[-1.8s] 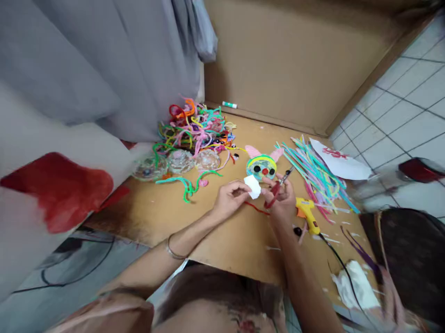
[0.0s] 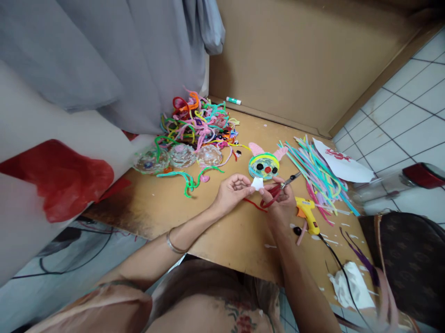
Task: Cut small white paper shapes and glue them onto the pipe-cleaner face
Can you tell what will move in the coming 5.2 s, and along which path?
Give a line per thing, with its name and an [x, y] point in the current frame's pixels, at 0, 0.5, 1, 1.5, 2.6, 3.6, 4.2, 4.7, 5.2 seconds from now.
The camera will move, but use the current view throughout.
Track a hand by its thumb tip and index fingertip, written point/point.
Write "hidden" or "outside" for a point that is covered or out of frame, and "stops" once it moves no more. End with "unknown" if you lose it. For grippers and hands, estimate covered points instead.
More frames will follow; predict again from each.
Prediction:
left hand: [257, 190]/[249, 185] [256, 189]/[247, 184] [258, 190]/[250, 185] [250, 180]/[250, 184] [255, 187]/[247, 182] [254, 187]/[247, 186] [255, 187]/[252, 183] [258, 192]/[255, 187] [257, 189]/[254, 186]
right hand: [261, 189]/[273, 178] [260, 190]/[274, 178] [259, 190]/[271, 180] [260, 189]/[272, 180] [259, 190]/[270, 180] [259, 190]/[270, 181] [259, 190]/[269, 182] [262, 189]/[269, 186] [263, 190]/[275, 179]

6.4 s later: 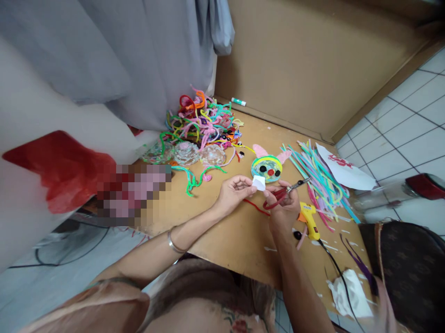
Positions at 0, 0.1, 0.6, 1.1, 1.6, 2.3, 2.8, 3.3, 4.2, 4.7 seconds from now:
small white paper piece: [259, 183] [259, 183] [260, 185] [248, 170] [247, 171] [248, 170] [245, 170] [253, 178] [247, 183] [248, 198]
red-handled scissors: [285, 191] [284, 191] [284, 191] [270, 194] [257, 196] [258, 196] [258, 195] [260, 195] [267, 193] [260, 197]
left hand: [258, 190]/[251, 186] [258, 190]/[251, 187] [260, 193]/[255, 184] [252, 179]/[249, 182] [251, 177]/[246, 182] [250, 178]/[248, 181] [246, 176]/[243, 180] [255, 186]/[254, 188] [247, 191]/[243, 188] [255, 187]/[252, 195]
right hand: [266, 191]/[278, 184] [265, 191]/[277, 184] [265, 192]/[277, 185] [259, 193]/[261, 181] [247, 200]/[246, 192] [248, 200]/[246, 199] [253, 199]/[247, 192] [255, 195]/[251, 195] [261, 198]/[256, 188] [250, 204]/[252, 191]

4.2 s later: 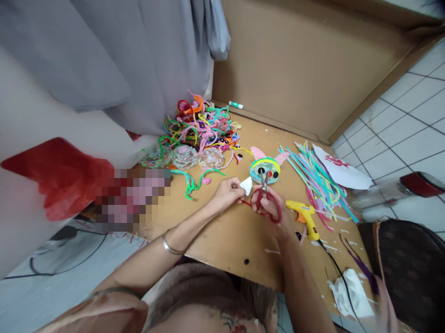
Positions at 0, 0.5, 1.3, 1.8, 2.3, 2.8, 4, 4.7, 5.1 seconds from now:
small white paper piece: [246, 185] [247, 200] [245, 205] [259, 182] [258, 180] [260, 183] [260, 186] [258, 194] [263, 192]
red-handled scissors: [265, 194] [259, 199] [256, 213] [278, 232] [262, 214] [264, 222] stops
left hand: [245, 193]/[241, 190] [254, 189]/[251, 197] [245, 203]/[245, 202] [262, 182]/[254, 179] [258, 179]/[252, 180] [259, 182]/[254, 184] [261, 187]/[256, 190] [262, 189]/[254, 196] [266, 194]/[259, 192]
right hand: [260, 200]/[255, 190] [249, 206]/[251, 193] [257, 220]/[253, 208] [273, 241]/[271, 224] [269, 219]/[258, 212] [260, 190]/[261, 187] [263, 192]/[261, 196] [260, 194]/[260, 198] [265, 192]/[265, 196]

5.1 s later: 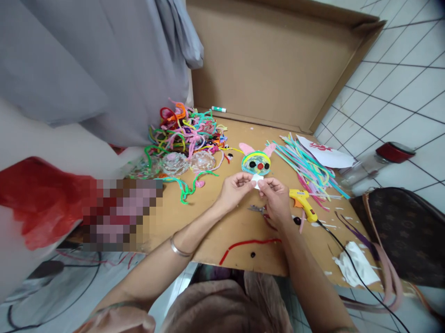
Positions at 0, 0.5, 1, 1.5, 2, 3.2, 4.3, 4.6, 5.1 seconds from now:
small white paper piece: [257, 181] [260, 179] [259, 180] [255, 178] [257, 177] [259, 180] [255, 178] [245, 171] [241, 167]
left hand: [260, 182]/[254, 183] [254, 188]/[254, 181] [256, 183]/[251, 181] [253, 180]/[248, 179] [252, 182]/[255, 177] [260, 183]/[250, 177] [260, 185]/[259, 185] [251, 175]/[246, 181] [247, 171]/[244, 176]
right hand: [259, 181]/[260, 185] [262, 179]/[263, 186] [261, 180]/[261, 185] [259, 185]/[254, 182] [260, 184]/[260, 181] [261, 184]/[264, 178] [259, 183]/[263, 180] [269, 191]/[266, 188] [270, 213]/[263, 199]

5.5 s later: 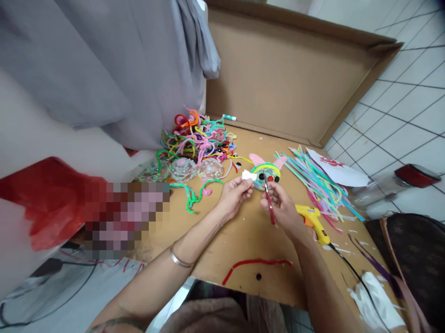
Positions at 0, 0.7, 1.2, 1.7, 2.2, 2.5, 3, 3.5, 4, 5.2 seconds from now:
small white paper piece: [249, 176] [256, 182] [256, 181] [256, 182] [257, 183] [257, 182] [258, 183] [259, 186] [258, 187] [259, 192]
red-handled scissors: [269, 200] [269, 205] [270, 206] [270, 207] [271, 206] stops
left hand: [256, 181]/[252, 184] [262, 188]/[258, 192] [262, 188]/[258, 192] [262, 189]/[257, 193] [262, 190]/[257, 193] [262, 188]/[258, 191] [261, 187]/[256, 192] [261, 191]/[255, 195] stops
right hand: [258, 203]/[264, 188] [258, 211]/[261, 197] [258, 209]/[261, 196] [259, 210]/[261, 196] [261, 211]/[262, 198] [262, 212]/[264, 198] [262, 213]/[264, 199] [262, 212]/[263, 199] [264, 213]/[265, 201] [262, 215]/[265, 203]

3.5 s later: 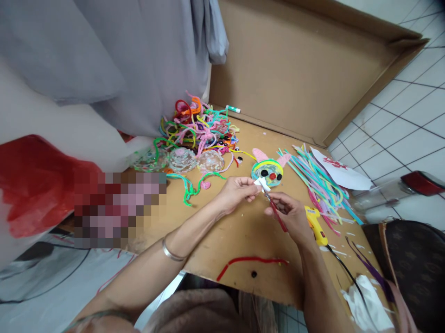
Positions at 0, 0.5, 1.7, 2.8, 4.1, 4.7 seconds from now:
red-handled scissors: [274, 207] [275, 208] [275, 208] [281, 200] [269, 208] [269, 208]
left hand: [264, 189]/[257, 192] [264, 190]/[258, 193] [263, 192]/[257, 194] [262, 200]/[266, 201] [262, 183]/[258, 186] [263, 184]/[260, 190]
right hand: [263, 211]/[264, 198] [264, 212]/[266, 199] [263, 214]/[266, 202] [269, 201]/[274, 192] [257, 208]/[256, 197] [257, 207]/[256, 196]

